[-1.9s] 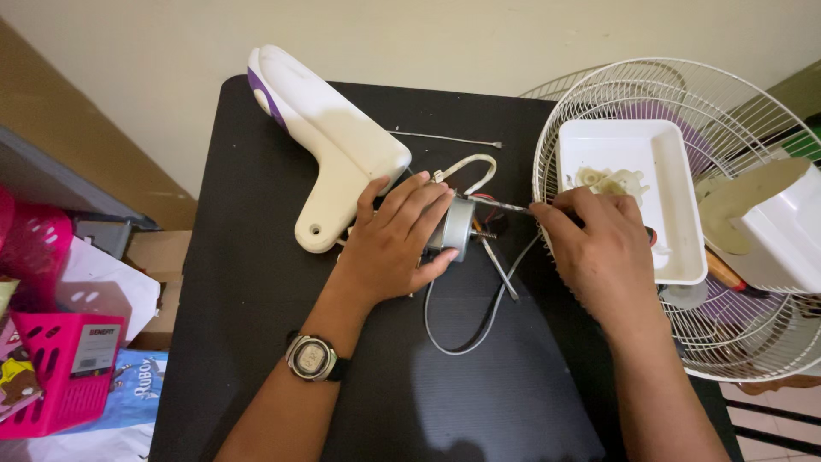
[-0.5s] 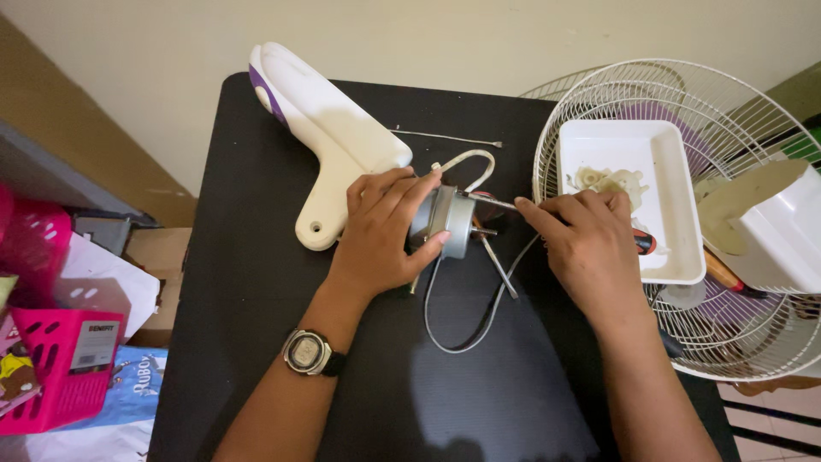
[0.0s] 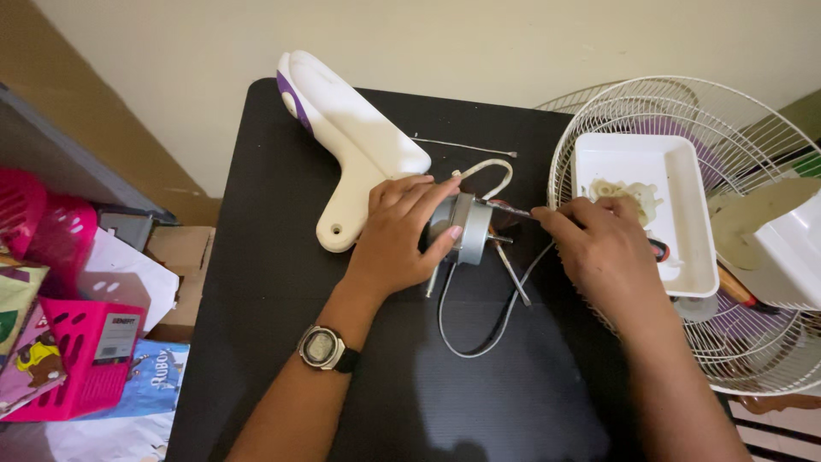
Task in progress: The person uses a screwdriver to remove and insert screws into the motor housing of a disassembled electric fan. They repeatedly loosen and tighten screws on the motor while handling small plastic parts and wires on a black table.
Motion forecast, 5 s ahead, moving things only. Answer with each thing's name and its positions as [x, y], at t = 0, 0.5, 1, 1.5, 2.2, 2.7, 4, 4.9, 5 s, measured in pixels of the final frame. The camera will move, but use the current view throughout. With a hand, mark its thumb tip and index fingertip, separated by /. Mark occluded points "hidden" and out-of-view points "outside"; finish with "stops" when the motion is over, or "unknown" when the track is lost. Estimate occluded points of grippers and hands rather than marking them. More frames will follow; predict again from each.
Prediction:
left hand: [457, 233]/[456, 177] [460, 235]/[457, 181] [463, 236]/[457, 180] [461, 237]/[461, 190] [449, 233]/[460, 190] [448, 225]/[457, 188] [454, 200]/[460, 182] [451, 207]/[462, 189] [451, 207]/[462, 188]
right hand: [567, 236]/[539, 212] [563, 229]/[540, 205] [553, 227]/[535, 206] [554, 220]/[529, 199] [553, 223]/[549, 197] [481, 208]/[486, 201] [473, 211]/[480, 208] [475, 221]/[478, 217] [476, 220]/[479, 217]

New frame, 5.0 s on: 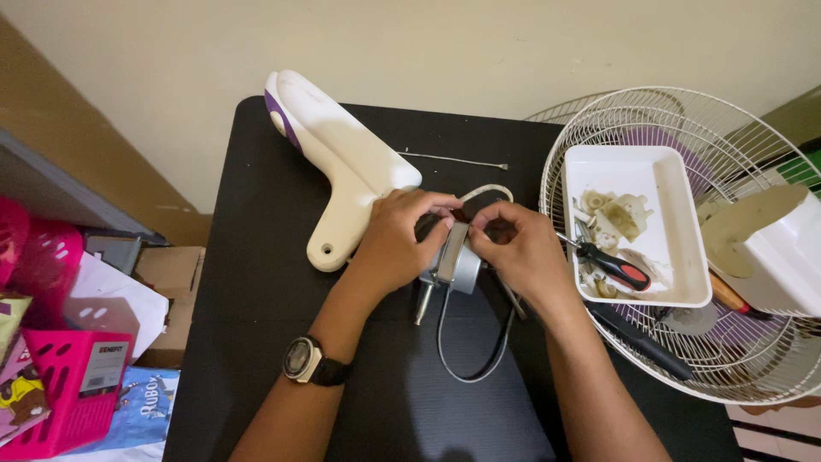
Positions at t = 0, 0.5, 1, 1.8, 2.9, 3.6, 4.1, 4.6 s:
left hand: [447, 224]/[457, 204] [450, 227]/[455, 207] [447, 222]/[454, 204] [450, 224]/[447, 219] stops
right hand: [472, 235]/[475, 232] [472, 237]/[476, 232] [470, 233]/[477, 230] [472, 235]/[474, 232] [481, 233]/[480, 229] [566, 245]/[541, 211] [548, 262]/[517, 230] [539, 255]/[528, 235]

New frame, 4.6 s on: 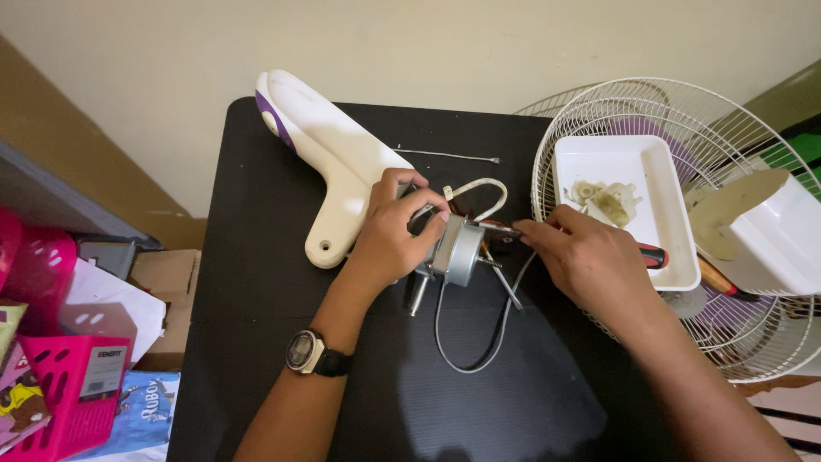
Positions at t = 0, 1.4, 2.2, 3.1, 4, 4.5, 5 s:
red and black screwdriver: [580, 243] [562, 249] [583, 241] [594, 228] [587, 235] [577, 238] [577, 247]
right hand: [533, 245]/[521, 226] [510, 241]/[512, 238] [523, 240]/[499, 228] [516, 231]/[507, 217] [505, 231]/[504, 231] [524, 229]/[518, 224] [526, 232]/[524, 216]

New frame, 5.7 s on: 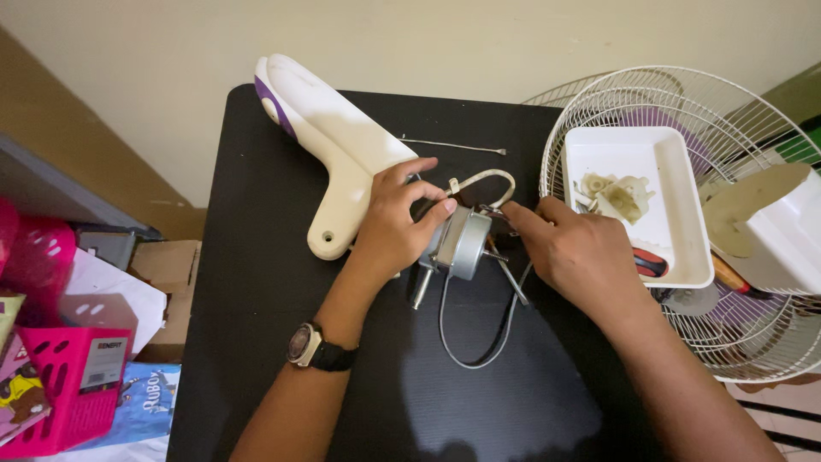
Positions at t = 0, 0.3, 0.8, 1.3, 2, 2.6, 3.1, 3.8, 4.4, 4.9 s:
red and black screwdriver: [584, 241] [590, 232] [582, 241] [601, 252] stops
silver fan motor with wires: [458, 241] [460, 240] [469, 239] [462, 239] [455, 239] [459, 238] [466, 238] [477, 245] [526, 260] [669, 295]
long metal motor screw: hidden hidden hidden hidden [472, 213] [478, 216] [480, 215] [489, 226] [515, 210] [580, 185]
left hand: [451, 206]/[443, 200] [451, 205]/[444, 199] [456, 205]/[446, 200] [443, 192]/[433, 187] [450, 202]/[447, 189] [450, 204]/[447, 194] [452, 206]/[448, 196] [451, 210]/[447, 199] [474, 216]/[469, 203] [545, 195]/[536, 175]
right hand: [531, 231]/[510, 206] [546, 220]/[533, 198] [541, 222]/[542, 209] [484, 224]/[487, 213] [478, 217]/[484, 212] [485, 228]/[491, 225] [484, 224]/[489, 222] [497, 231]/[508, 230] [533, 214]/[530, 199] [592, 190]/[588, 173]

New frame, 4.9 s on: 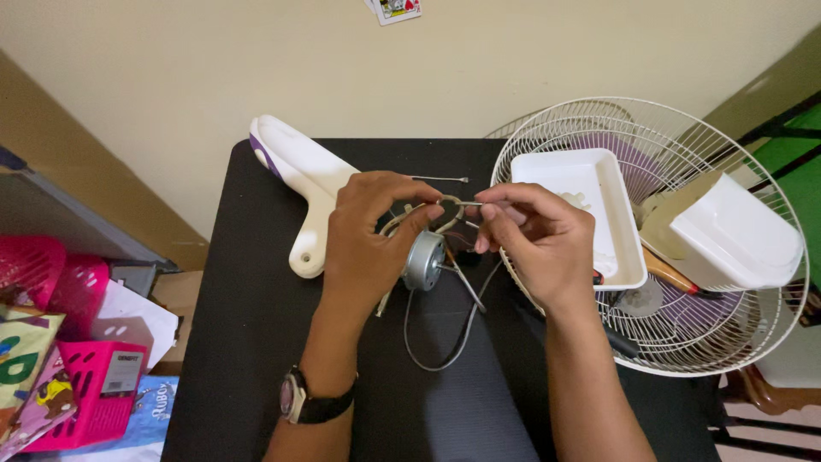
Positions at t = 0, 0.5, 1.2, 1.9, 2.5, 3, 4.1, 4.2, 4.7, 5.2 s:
small metal nut: [440, 201] [462, 207] [462, 208] [471, 208] [468, 205] [469, 205] [465, 205] [466, 205] [464, 207] [463, 212]
left hand: [439, 212]/[430, 197] [462, 214]/[452, 201] [458, 211]/[453, 198] [470, 216]/[464, 198] [465, 211]/[460, 195] [464, 214]/[459, 188] [460, 212]/[460, 183] [461, 213]/[461, 184] [464, 218]/[464, 186] [432, 205]/[440, 172]
right hand: [486, 208]/[481, 195] [496, 209]/[492, 198] [494, 216]/[488, 203] [497, 215]/[498, 198] [492, 217]/[494, 197] [494, 212]/[492, 198] [488, 215]/[490, 200] [490, 214]/[491, 197] [491, 214]/[489, 201] [484, 219]/[483, 204]

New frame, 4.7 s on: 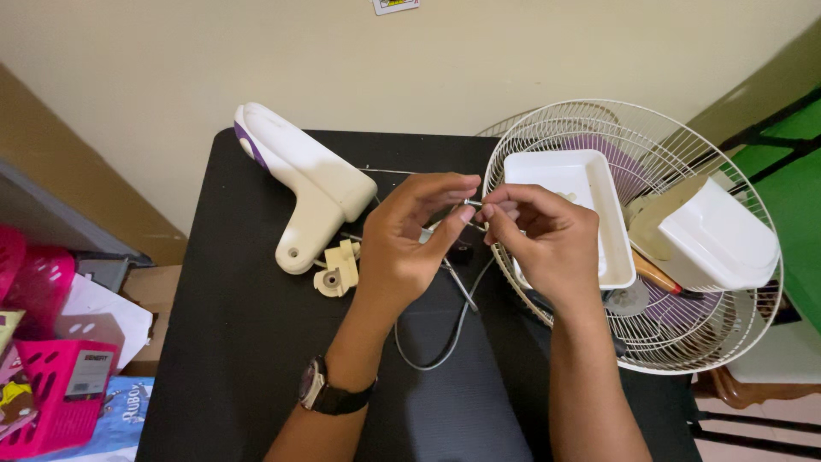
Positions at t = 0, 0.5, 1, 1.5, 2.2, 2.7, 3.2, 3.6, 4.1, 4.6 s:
left hand: [467, 213]/[467, 181] [436, 200]/[444, 166] [428, 190]/[436, 169] [439, 192]/[449, 171] [440, 193]/[450, 172] [441, 193]/[453, 175] [445, 195]/[454, 178] [462, 204]/[461, 187] [467, 210]/[466, 185] [469, 215]/[468, 188]

